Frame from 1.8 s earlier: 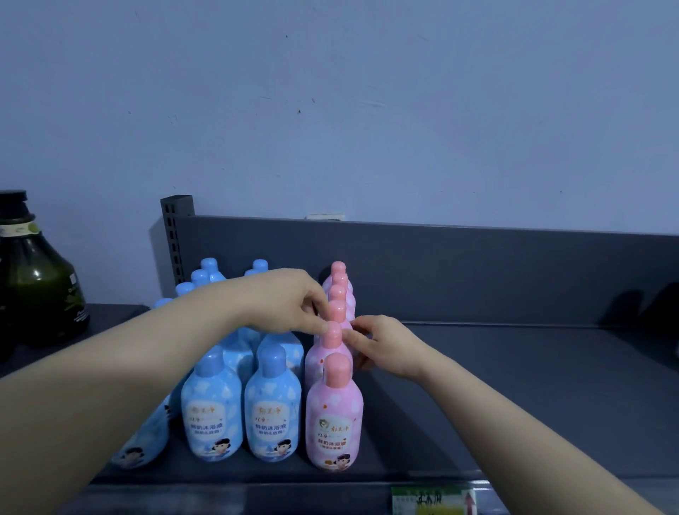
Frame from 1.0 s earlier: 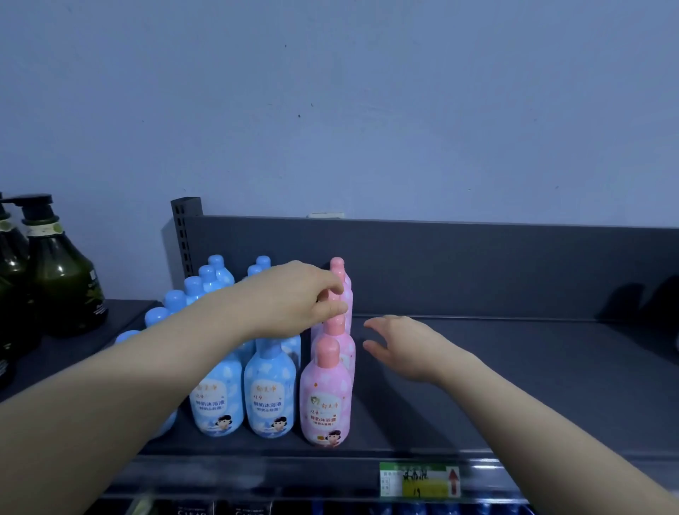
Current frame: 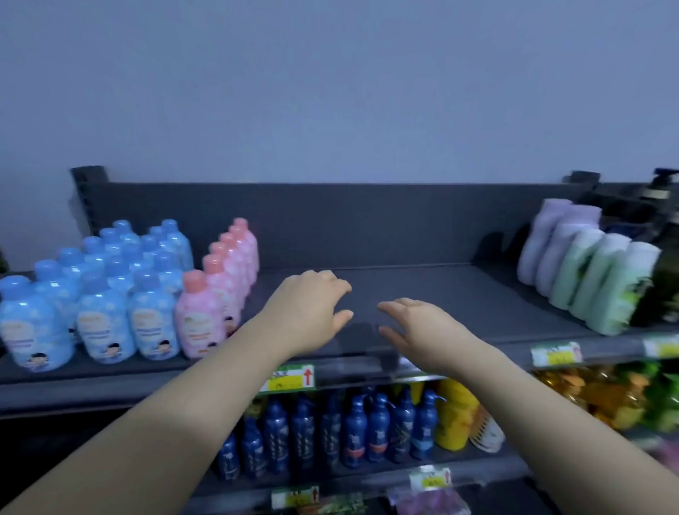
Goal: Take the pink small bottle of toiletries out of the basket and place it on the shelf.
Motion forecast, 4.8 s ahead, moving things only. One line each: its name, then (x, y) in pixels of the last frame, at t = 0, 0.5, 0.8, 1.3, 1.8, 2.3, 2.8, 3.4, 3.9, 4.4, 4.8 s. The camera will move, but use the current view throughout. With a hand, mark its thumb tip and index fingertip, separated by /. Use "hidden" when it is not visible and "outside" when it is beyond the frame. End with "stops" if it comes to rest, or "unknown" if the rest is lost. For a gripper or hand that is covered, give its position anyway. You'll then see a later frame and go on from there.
light blue bottle with white cap: hidden outside outside outside outside outside outside (604, 443) (478, 308) (317, 247) (303, 245)
light blue bottle with white cap: hidden outside outside outside outside outside outside (670, 498) (539, 328) (391, 264) (363, 257)
left hand: (354, 305)/(353, 280) (562, 478)/(547, 457) outside outside outside outside outside (620, 446)/(592, 407) (480, 289)/(461, 265) (329, 231)/(317, 215) (314, 234)/(306, 219)
right hand: (378, 322)/(377, 300) (605, 483)/(589, 452) outside outside outside outside outside outside/(668, 464) (551, 323)/(548, 277) (389, 252)/(393, 214) (359, 245)/(366, 214)

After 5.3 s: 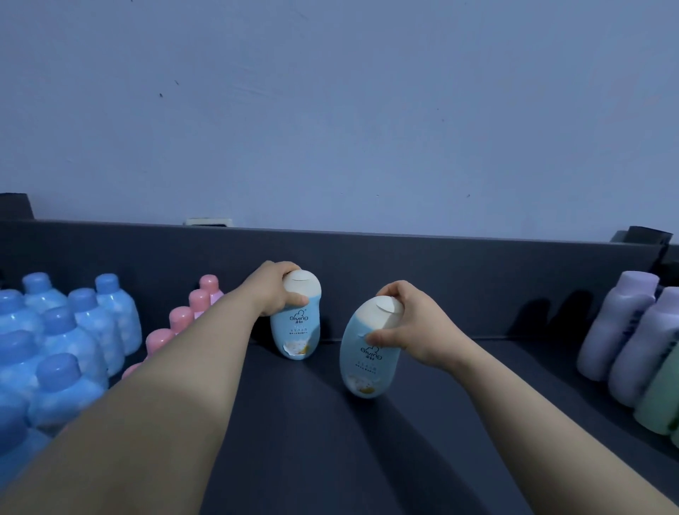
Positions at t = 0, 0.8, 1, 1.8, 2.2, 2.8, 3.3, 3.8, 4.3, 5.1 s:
light blue bottle with white cap: (297, 315) (302, 280) stops
light blue bottle with white cap: (371, 347) (302, 333) (298, 332) (301, 314) stops
left hand: (308, 301)/(302, 275) (252, 279)/(259, 273) (250, 271)/(262, 264) (292, 285)/(298, 284) (527, 388)/(522, 378) outside outside outside outside outside
right hand: (365, 338)/(378, 303) (290, 325)/(301, 291) (290, 324)/(297, 287) (342, 324)/(351, 289) (553, 434)/(553, 381) outside outside outside outside outside

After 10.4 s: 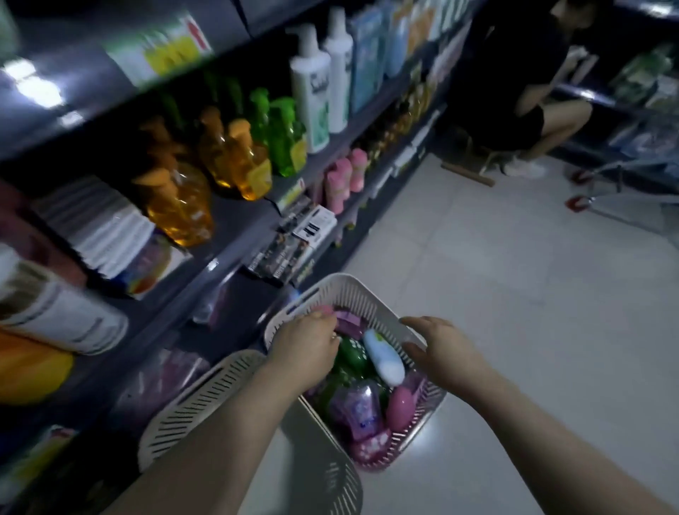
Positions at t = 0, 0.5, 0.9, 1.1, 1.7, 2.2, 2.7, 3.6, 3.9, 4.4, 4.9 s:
pale blue bottle with green label: (383, 357) (383, 357) (381, 353) (374, 350) (338, 352) (296, 326) outside hidden hidden hidden hidden
pink mushroom-shaped bottle: (404, 401) (404, 401) (404, 401) (404, 401) (400, 406) (372, 341) (129, 321) hidden hidden hidden hidden
left hand: (339, 333)/(334, 327) (396, 364)/(379, 360) (394, 363)/(373, 358) (379, 355)/(361, 347) (343, 356)/(328, 332) (305, 329)/(284, 301) outside unknown
right hand: (403, 343)/(398, 322) (413, 377)/(412, 371) (420, 379)/(411, 376) (427, 381)/(407, 365) (391, 415)/(386, 400) (353, 332)/(361, 318) (15, 299)/(67, 267) unknown

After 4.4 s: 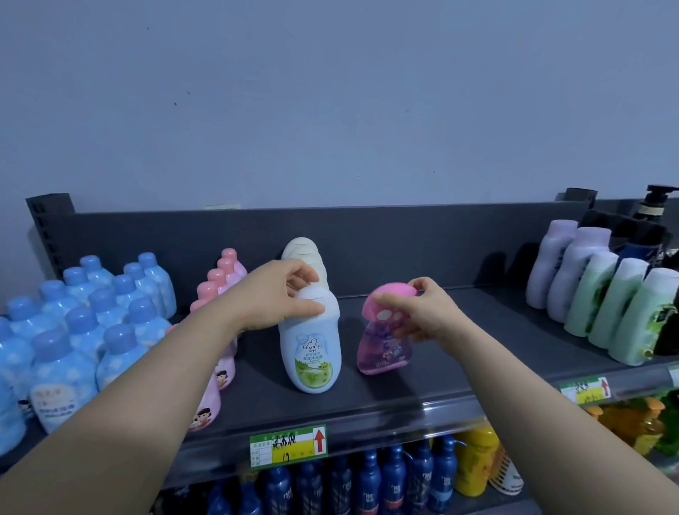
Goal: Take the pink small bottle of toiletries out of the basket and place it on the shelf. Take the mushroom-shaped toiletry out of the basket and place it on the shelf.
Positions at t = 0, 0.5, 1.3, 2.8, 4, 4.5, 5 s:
pink mushroom-shaped bottle: (387, 329) (364, 294) (349, 274) hidden hidden hidden hidden
left hand: (323, 310)/(320, 286) (317, 253)/(314, 241) (317, 251)/(312, 245) outside outside outside outside
right hand: (376, 298)/(400, 292) (350, 269)/(375, 264) (349, 275)/(377, 261) outside outside outside outside

